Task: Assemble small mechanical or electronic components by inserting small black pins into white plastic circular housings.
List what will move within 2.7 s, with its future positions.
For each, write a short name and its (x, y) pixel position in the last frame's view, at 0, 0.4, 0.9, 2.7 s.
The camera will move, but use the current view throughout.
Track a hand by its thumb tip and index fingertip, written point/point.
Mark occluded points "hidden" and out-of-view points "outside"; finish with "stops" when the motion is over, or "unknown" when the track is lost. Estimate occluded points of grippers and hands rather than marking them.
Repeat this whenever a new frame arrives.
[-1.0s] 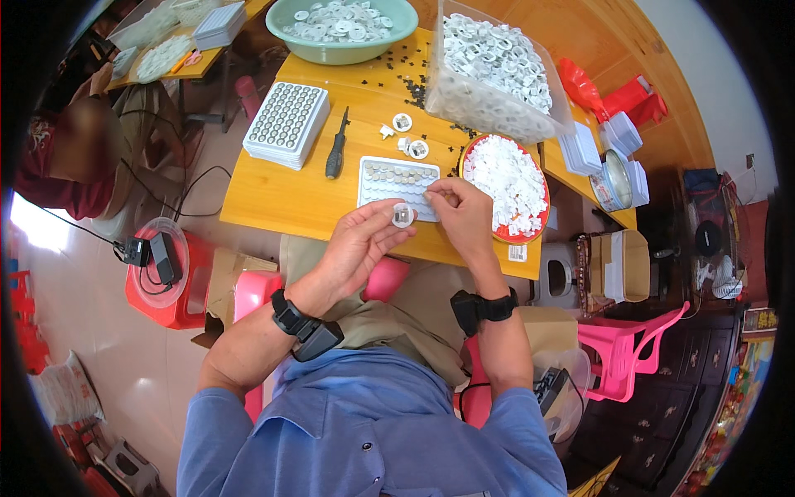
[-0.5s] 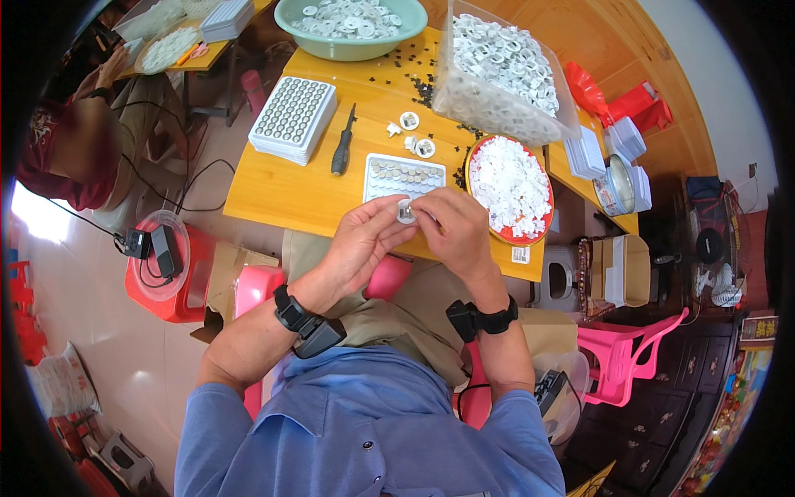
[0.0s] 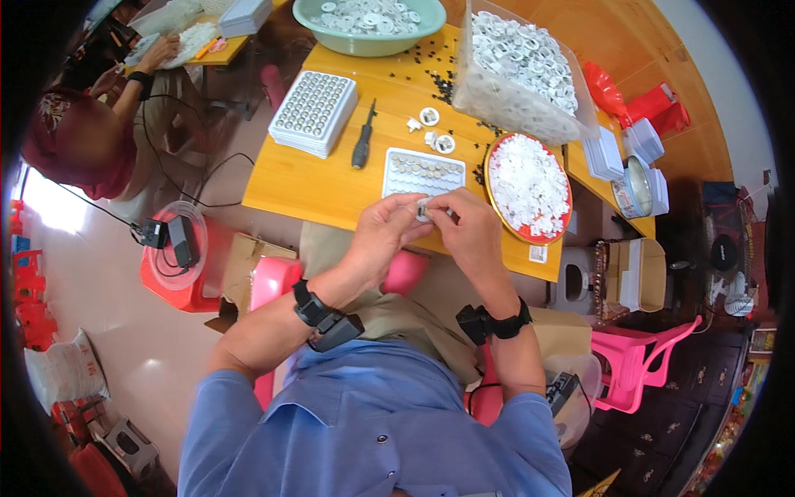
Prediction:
white circular plastic housing: (424, 210) (417, 230) (417, 213) (417, 226)
left hand: (414, 205)/(428, 201) (408, 223)/(420, 220) (407, 213)/(416, 206) (405, 217)/(422, 215)
right hand: (436, 210)/(437, 209) (428, 232)/(429, 227) (427, 217)/(425, 210) (518, 197)/(518, 189)

